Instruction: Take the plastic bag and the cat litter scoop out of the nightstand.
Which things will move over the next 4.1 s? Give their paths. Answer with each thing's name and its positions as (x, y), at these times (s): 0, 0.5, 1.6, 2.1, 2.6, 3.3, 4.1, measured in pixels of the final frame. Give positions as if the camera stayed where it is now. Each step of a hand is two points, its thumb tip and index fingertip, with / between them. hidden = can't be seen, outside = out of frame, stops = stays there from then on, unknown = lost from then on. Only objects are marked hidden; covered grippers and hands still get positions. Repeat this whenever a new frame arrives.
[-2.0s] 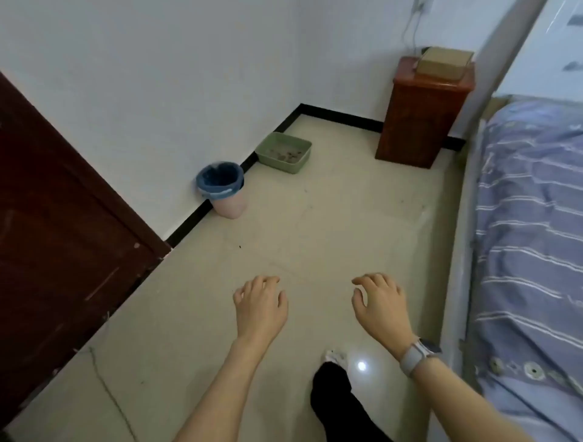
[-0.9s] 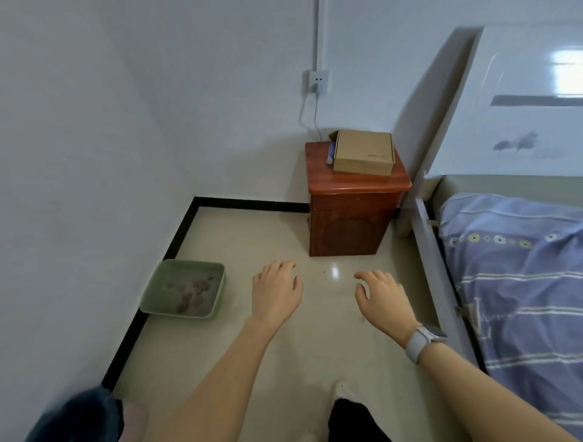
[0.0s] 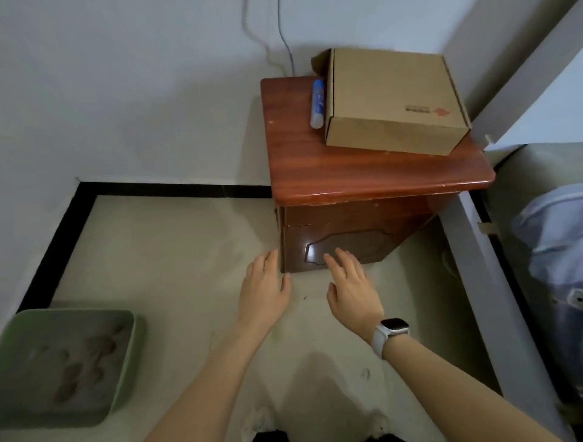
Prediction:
red-brown wooden nightstand door: (346, 242) (351, 235) (360, 273) (402, 283) (434, 288) (439, 253) (439, 253)
clear plastic bag with red print: hidden hidden (342, 235) (342, 235) (342, 235) (342, 235) (335, 225)
left hand: (285, 270)/(273, 244) (308, 242)/(286, 224) (341, 325)/(343, 316) (414, 375)/(427, 368) (446, 304)/(477, 282) (331, 282)/(335, 262) (313, 241)/(300, 231)
right hand: (332, 287)/(327, 256) (325, 244)/(326, 220) (356, 300)/(351, 291) (428, 336)/(419, 326) (487, 330)/(492, 304) (361, 298)/(362, 279) (335, 241)/(346, 220)

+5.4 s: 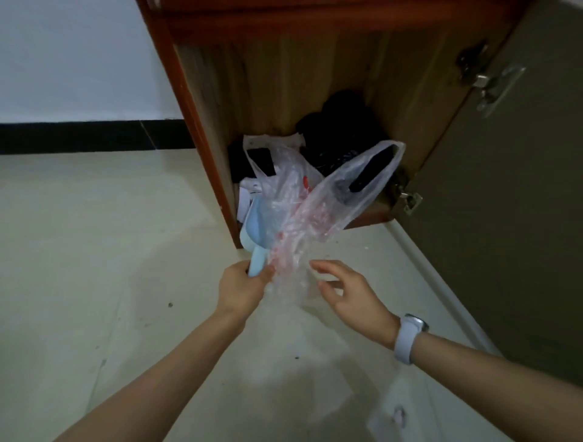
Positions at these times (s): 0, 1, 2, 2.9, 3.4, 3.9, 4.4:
red-brown wooden nightstand door: (506, 200) (506, 247) (357, 163) (376, 139) (298, 208) stops
light blue litter scoop: (257, 232) (395, 174) (150, 163) (60, 159) outside outside outside
clear plastic bag with red print: (305, 214) (460, 230) (160, 241) (126, 217) (55, 261) outside outside
left hand: (271, 264)/(268, 276) (349, 212)/(340, 224) (128, 223)/(121, 223) (91, 236)/(83, 260) (30, 320)/(9, 347) outside outside
right hand: (318, 281)/(306, 261) outside (276, 110)/(287, 37) (220, 161)/(230, 106) outside/(12, 289) outside outside

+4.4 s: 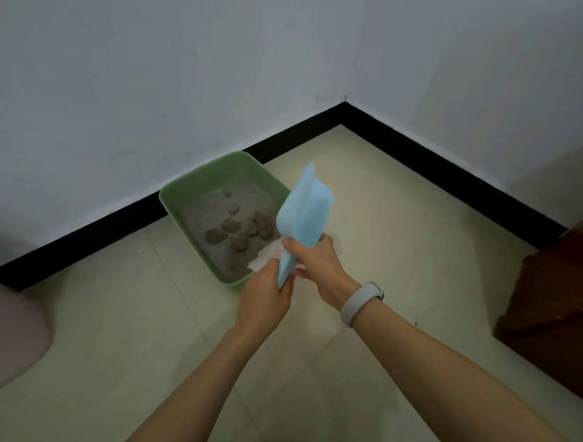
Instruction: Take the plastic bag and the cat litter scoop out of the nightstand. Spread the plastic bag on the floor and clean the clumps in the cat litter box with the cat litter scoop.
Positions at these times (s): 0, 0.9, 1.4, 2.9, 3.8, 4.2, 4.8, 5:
light blue litter scoop: (303, 214) (235, 138) (134, 248) (113, 270) stops
clear plastic bag with red print: (271, 257) (192, 208) (96, 307) (137, 301) (103, 321) (112, 320) (141, 317) (136, 320)
left hand: (290, 268)/(282, 272) (126, 195)/(128, 195) (43, 321)/(37, 322) (114, 319)/(105, 328) (40, 331)/(41, 325) (58, 323)/(71, 310) (111, 335)/(102, 346) (85, 345)/(97, 336)
right hand: (282, 239)/(302, 233) (243, 150)/(251, 158) (153, 257)/(154, 263) (149, 269)/(138, 278) (146, 271)/(135, 252) (130, 290)/(136, 286) (146, 251)/(151, 257) (130, 269)/(145, 266)

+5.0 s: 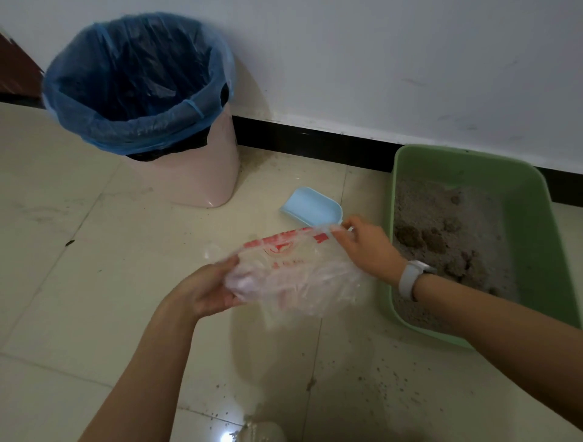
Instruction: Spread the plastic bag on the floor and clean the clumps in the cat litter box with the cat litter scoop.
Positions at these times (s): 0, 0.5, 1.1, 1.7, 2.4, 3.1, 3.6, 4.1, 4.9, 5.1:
light blue litter scoop: (314, 209) (314, 209) (314, 209) (314, 209) (311, 206) (390, 150) (468, 223) (447, 239) (466, 222) (469, 218)
clear plastic bag with red print: (293, 269) (283, 273) (281, 271) (291, 265) (293, 270) (273, 266) stops
brown litter clump: (408, 237) (408, 237) (408, 237) (408, 237) (408, 237) (408, 237) (408, 237) (405, 240) (437, 224) (440, 217)
left hand: (250, 257)/(261, 255) (241, 256)/(250, 265) (234, 258)/(226, 253) (283, 275)/(283, 245) (289, 279)/(278, 240) (347, 217)/(341, 204) (390, 249)/(391, 220) stops
right hand: (330, 224)/(340, 229) (340, 232)/(329, 231) (320, 255)/(327, 237) (308, 280)/(301, 256) (338, 224)/(338, 207) (417, 186)/(421, 179) (500, 243)/(494, 230) (469, 253)/(460, 244) (488, 253)/(486, 240) (489, 251)/(487, 238)

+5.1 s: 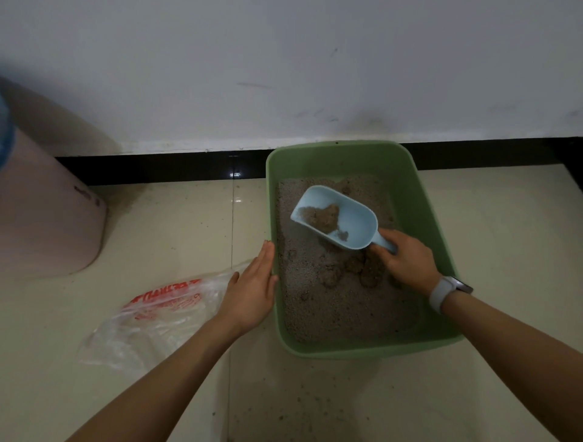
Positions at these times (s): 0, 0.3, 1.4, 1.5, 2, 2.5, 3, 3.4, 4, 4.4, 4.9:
light blue litter scoop: (339, 219) (373, 226) (313, 255) (314, 256) (345, 241) (341, 235) (319, 225) (321, 239) (334, 235) (250, 258) (192, 310)
clear plastic bag with red print: (159, 321) (159, 321) (159, 321) (159, 321) (159, 321) (159, 321) (159, 321) (159, 321) (159, 321) (159, 321) (159, 342)
brown litter clump: (325, 218) (357, 226) (293, 261) (293, 263) (287, 237) (287, 237) (285, 235) (289, 238) (301, 231) (223, 262) (154, 332)
left hand: (276, 273)/(270, 238) (275, 274)/(270, 238) (274, 274)/(270, 239) (274, 274)/(270, 239) (276, 274)/(270, 238) (276, 274)/(271, 238) (276, 274)/(271, 237) (275, 274)/(271, 237) (274, 271)/(270, 240) (124, 319)/(100, 305) (111, 339)/(107, 332)
right hand: (371, 244)/(370, 229) (410, 239)/(406, 223) (342, 244)/(335, 234) (342, 247)/(338, 239) (383, 260)/(377, 247) (378, 234)/(377, 238) (351, 217)/(362, 227) (359, 247)/(351, 234) (370, 255)/(365, 238) (292, 267)/(283, 246) (235, 299)/(227, 294)

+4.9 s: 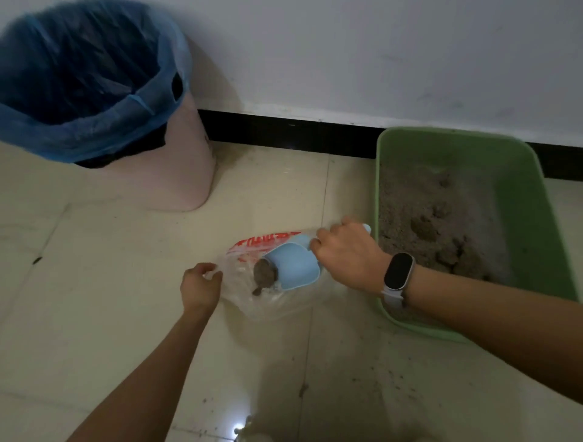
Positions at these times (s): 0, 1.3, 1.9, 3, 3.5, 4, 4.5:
light blue litter scoop: (295, 262) (433, 234) (462, 220) (444, 226) (420, 214) (421, 213) (433, 219)
clear plastic bag with red print: (264, 283) (276, 262) stops
brown litter clump: (265, 272) (289, 273) stops
brown litter clump: (424, 228) (406, 231) (407, 235) (418, 219) (400, 212) (400, 209) (414, 218)
left hand: (217, 273)/(213, 267) (380, 250)/(379, 214) (383, 251)/(379, 216) (383, 250)/(381, 215) (386, 251)/(382, 215) stops
right hand: (343, 260)/(336, 254) (474, 234)/(462, 232) (516, 223)/(502, 207) (484, 244)/(476, 231) (460, 221)/(449, 212) (459, 228)/(451, 213) (477, 228)/(468, 212)

